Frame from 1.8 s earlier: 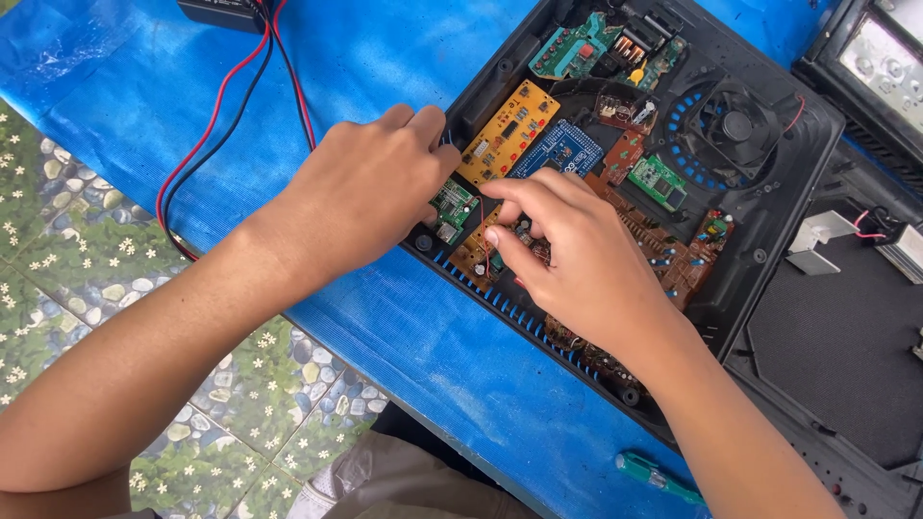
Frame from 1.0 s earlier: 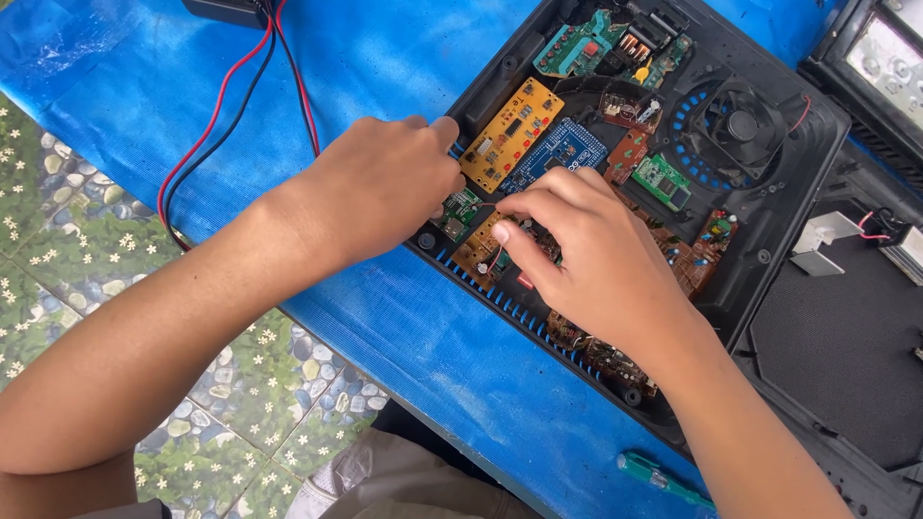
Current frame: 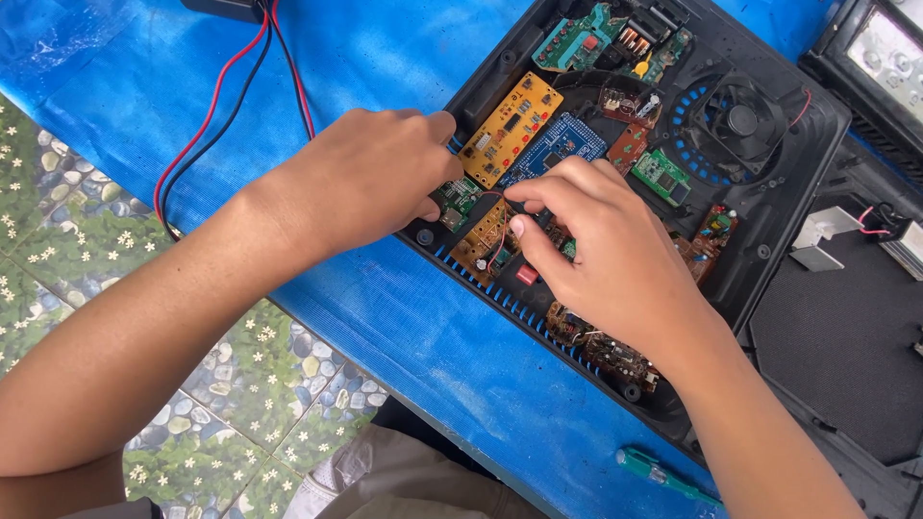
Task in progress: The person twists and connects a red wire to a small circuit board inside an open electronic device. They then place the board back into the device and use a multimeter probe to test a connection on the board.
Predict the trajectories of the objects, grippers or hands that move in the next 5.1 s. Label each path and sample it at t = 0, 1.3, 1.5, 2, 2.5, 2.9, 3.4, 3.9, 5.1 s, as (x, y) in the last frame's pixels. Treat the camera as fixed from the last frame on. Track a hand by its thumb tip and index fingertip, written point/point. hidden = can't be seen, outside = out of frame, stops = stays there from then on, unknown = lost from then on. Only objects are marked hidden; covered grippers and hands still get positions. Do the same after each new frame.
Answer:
thin red wire: (505, 231) (503, 223) (494, 225) (465, 242) (455, 256) (450, 256) (438, 255) (442, 258) (458, 257)
left hand: (430, 215)/(441, 181) (416, 192)/(464, 170) (411, 193)/(452, 170) (415, 202)/(448, 172) (418, 204)/(446, 175) (417, 203)/(446, 173) (419, 200)/(442, 175) stops
right hand: (519, 221)/(511, 199) (510, 205)/(506, 198) (507, 189)/(508, 214) (477, 150)/(455, 172) (455, 180)/(448, 182) (465, 184)/(451, 193) (470, 188)/(489, 203) (478, 188)/(491, 205) (461, 239)/(478, 257)

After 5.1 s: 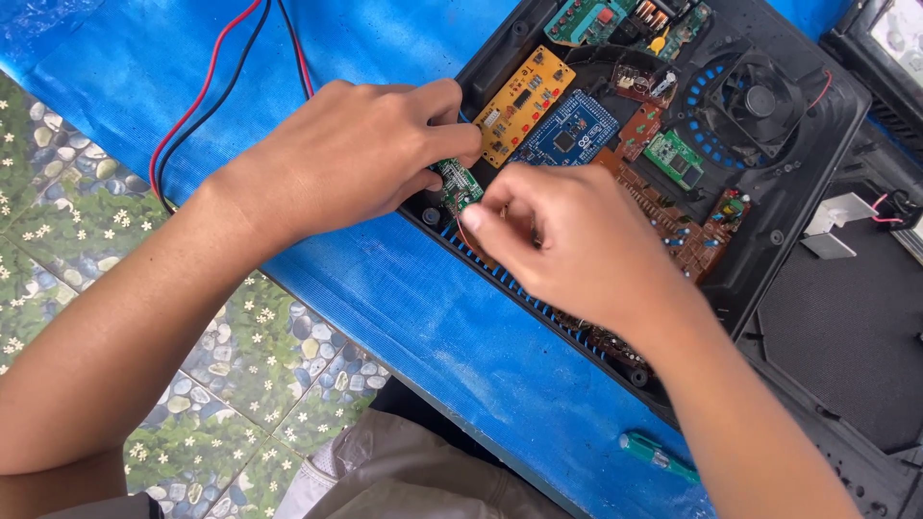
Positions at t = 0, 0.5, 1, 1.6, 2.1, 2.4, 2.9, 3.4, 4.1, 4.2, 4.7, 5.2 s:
thin red wire: (464, 236) (472, 222) (475, 239) (464, 254) (436, 260) (439, 260) (442, 253) (442, 256) (472, 213) (477, 207) (485, 204) (486, 208)
left hand: (426, 174)/(453, 154) (415, 154)/(460, 150) (429, 208)/(461, 165) (439, 189)/(421, 176) (425, 178)/(403, 186) (414, 167)/(393, 183) (406, 184)/(395, 196) (403, 180)/(389, 195) (428, 159)/(425, 150) (433, 154)/(422, 145) (422, 195)/(459, 131) (415, 193)/(450, 153)
right hand: (468, 218)/(485, 237) (472, 249)/(471, 257) (489, 257)/(482, 242) (479, 276)/(475, 255) (434, 281)/(469, 277) (437, 289)/(456, 284) (450, 284)/(478, 310) (455, 302)/(474, 313) (476, 262)/(487, 268) (486, 252)/(493, 259) (495, 245)/(502, 252) (501, 245)/(502, 249)

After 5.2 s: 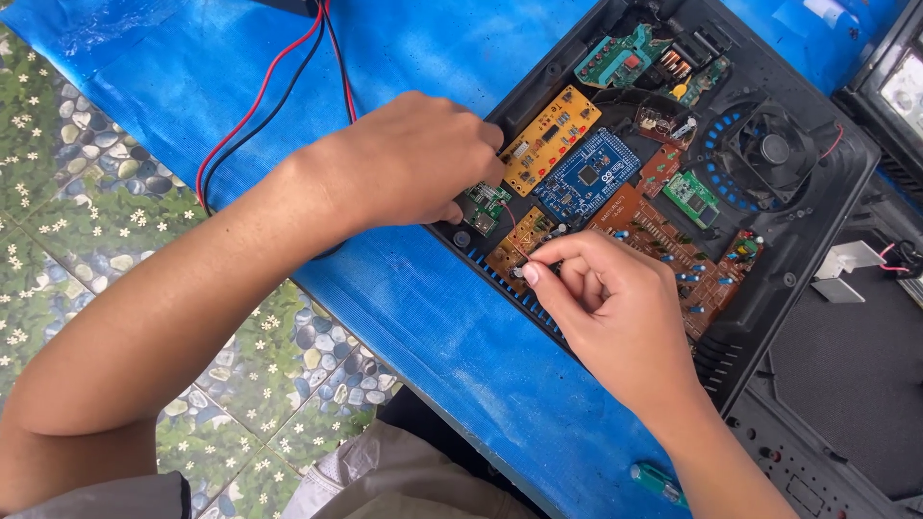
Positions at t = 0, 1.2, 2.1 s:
thin red wire: (515, 235) (545, 248) (486, 255)
left hand: (444, 216)/(480, 180) (458, 195)/(452, 204) (450, 182)/(506, 175)
right hand: (531, 271)/(532, 275) (543, 267)/(537, 272) (646, 327)/(628, 317)

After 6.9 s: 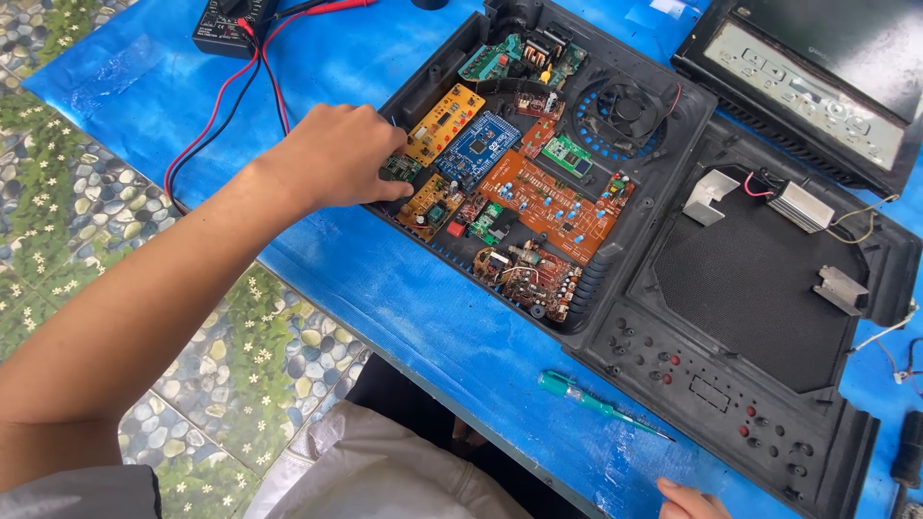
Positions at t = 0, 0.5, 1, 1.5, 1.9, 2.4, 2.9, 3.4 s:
left hand: (408, 192)/(394, 146) (403, 195)/(394, 148) (404, 199)/(384, 139) (400, 197)/(385, 133) (401, 195)/(386, 127) (398, 196)/(379, 138) (397, 196)/(381, 130) (398, 191)/(387, 124)

